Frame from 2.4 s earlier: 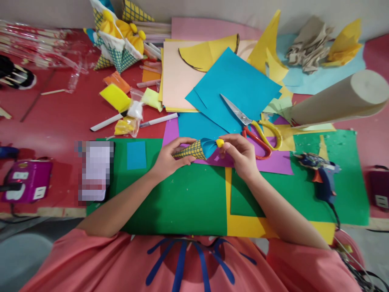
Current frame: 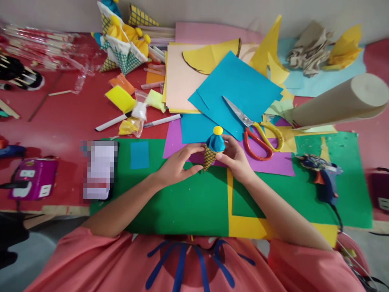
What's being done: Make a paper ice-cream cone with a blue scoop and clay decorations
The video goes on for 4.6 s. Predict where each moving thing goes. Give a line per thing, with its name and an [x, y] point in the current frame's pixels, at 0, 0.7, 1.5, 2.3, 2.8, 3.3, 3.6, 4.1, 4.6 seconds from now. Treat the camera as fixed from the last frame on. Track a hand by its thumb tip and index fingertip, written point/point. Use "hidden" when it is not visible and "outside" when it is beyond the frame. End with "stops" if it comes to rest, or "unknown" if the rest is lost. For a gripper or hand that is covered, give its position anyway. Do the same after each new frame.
paper ice-cream cone with blue scoop: [212, 150] [205, 131] [203, 124] stops
clear bag of white clay: [140, 109] [141, 107] [200, 151] [204, 149] [203, 149] [204, 148] [203, 151] [202, 152] [204, 154]
left hand: [202, 167]/[206, 149] [161, 112]/[141, 98] [209, 158]/[209, 147] [197, 150]/[200, 142] [198, 148]/[197, 145] [201, 159]/[199, 137] [200, 160]/[196, 148] [201, 158]/[200, 145] [200, 158]/[197, 155]
right hand: [214, 155]/[214, 138] [201, 139]/[205, 125] [215, 151]/[215, 143] [221, 145]/[221, 145] [214, 154]/[211, 148] [215, 149]/[211, 143] [212, 158]/[208, 144] [210, 160]/[205, 146] [208, 165]/[205, 149]

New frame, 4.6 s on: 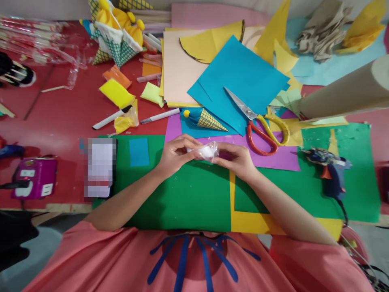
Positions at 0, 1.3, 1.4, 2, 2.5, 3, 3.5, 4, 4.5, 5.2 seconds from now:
clear bag of white clay: [205, 151] [202, 153] [201, 153] [201, 150] [202, 153] [203, 150] [200, 149] [200, 154] [200, 151] [198, 154]
piece of white clay: hidden hidden hidden hidden hidden hidden [218, 148] [217, 157] [226, 152] [218, 161]
left hand: [202, 154]/[199, 151] [204, 161]/[204, 148] [203, 161]/[204, 152] [203, 148]/[201, 145] [206, 152]/[202, 149] [204, 148]/[197, 143] [202, 148]/[195, 143] [207, 153]/[200, 148] [203, 147]/[195, 144] [210, 158]/[204, 149]
right hand: [210, 162]/[207, 145] [209, 163]/[205, 147] [208, 164]/[205, 149] [209, 160]/[207, 147] [206, 162]/[206, 151] [213, 157]/[212, 151] [214, 156]/[211, 145] [207, 162]/[205, 154] [217, 154]/[213, 150] [211, 160]/[207, 158]

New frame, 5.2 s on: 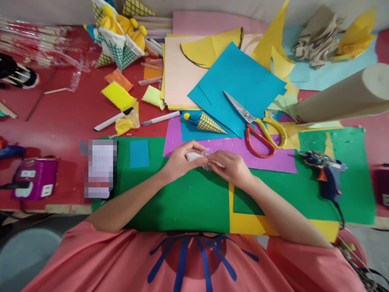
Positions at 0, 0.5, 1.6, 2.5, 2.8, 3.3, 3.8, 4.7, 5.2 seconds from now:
clear bag of white clay: [198, 157] [194, 148] [199, 155] [139, 105] stops
piece of white clay: [217, 163] [238, 149] hidden [222, 146] [218, 148] [215, 149] [196, 145] [222, 163] [220, 168]
left hand: [210, 160]/[203, 151] [202, 149]/[196, 142] [207, 159]/[206, 148] unknown
right hand: [210, 162]/[206, 160] [235, 139]/[226, 142] [210, 161]/[203, 155] [245, 126]/[222, 140] [239, 131]/[212, 137] [237, 134]/[208, 137] [245, 132]/[206, 136] [224, 134]/[195, 135] [232, 141]/[198, 139]

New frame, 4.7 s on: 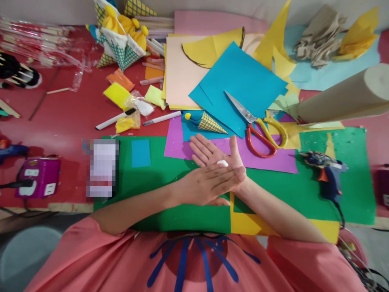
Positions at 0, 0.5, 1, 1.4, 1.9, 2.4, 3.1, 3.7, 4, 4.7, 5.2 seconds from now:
piece of white clay: [222, 163] [220, 168] [219, 172] [200, 149] [205, 157] [209, 156] [207, 157] [209, 158] [211, 153] [210, 158] [210, 157]
left hand: [229, 199]/[240, 174] [225, 202]/[233, 160] [221, 186]/[230, 157] [209, 157]/[207, 140] [211, 162]/[207, 155] [209, 166]/[210, 141] [207, 161]/[208, 150] [206, 160]/[208, 156] [207, 165]/[210, 144] [206, 160]/[207, 156] [206, 161]/[208, 153]
right hand: [224, 134]/[195, 135] [233, 141]/[199, 139] [224, 145]/[194, 148] [225, 140]/[223, 132] [204, 166]/[201, 150] [210, 162]/[207, 154] [209, 164]/[206, 154] [206, 170]/[206, 151] [212, 159]/[210, 150] [209, 162]/[208, 157] [208, 164]/[209, 150]

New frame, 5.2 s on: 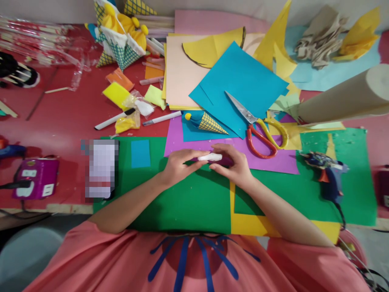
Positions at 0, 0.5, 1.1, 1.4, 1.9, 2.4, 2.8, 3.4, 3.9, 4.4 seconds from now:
left hand: [206, 162]/[209, 154] [207, 166]/[211, 145] [205, 164]/[208, 151] [206, 163]/[211, 151] [207, 169]/[209, 141] [206, 164]/[211, 150] [204, 160]/[208, 154] [204, 161]/[210, 153] [206, 166]/[209, 148] [203, 160]/[208, 153]

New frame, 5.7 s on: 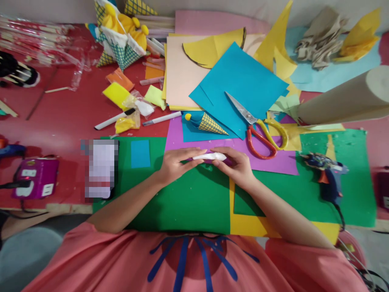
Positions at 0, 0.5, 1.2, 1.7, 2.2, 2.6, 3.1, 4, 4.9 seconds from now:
right hand: [212, 162]/[210, 151] [214, 160]/[213, 153] [213, 162]/[212, 160] [210, 162]/[210, 156] [209, 166]/[209, 157] [210, 165]/[210, 156] [210, 165]/[210, 159] stops

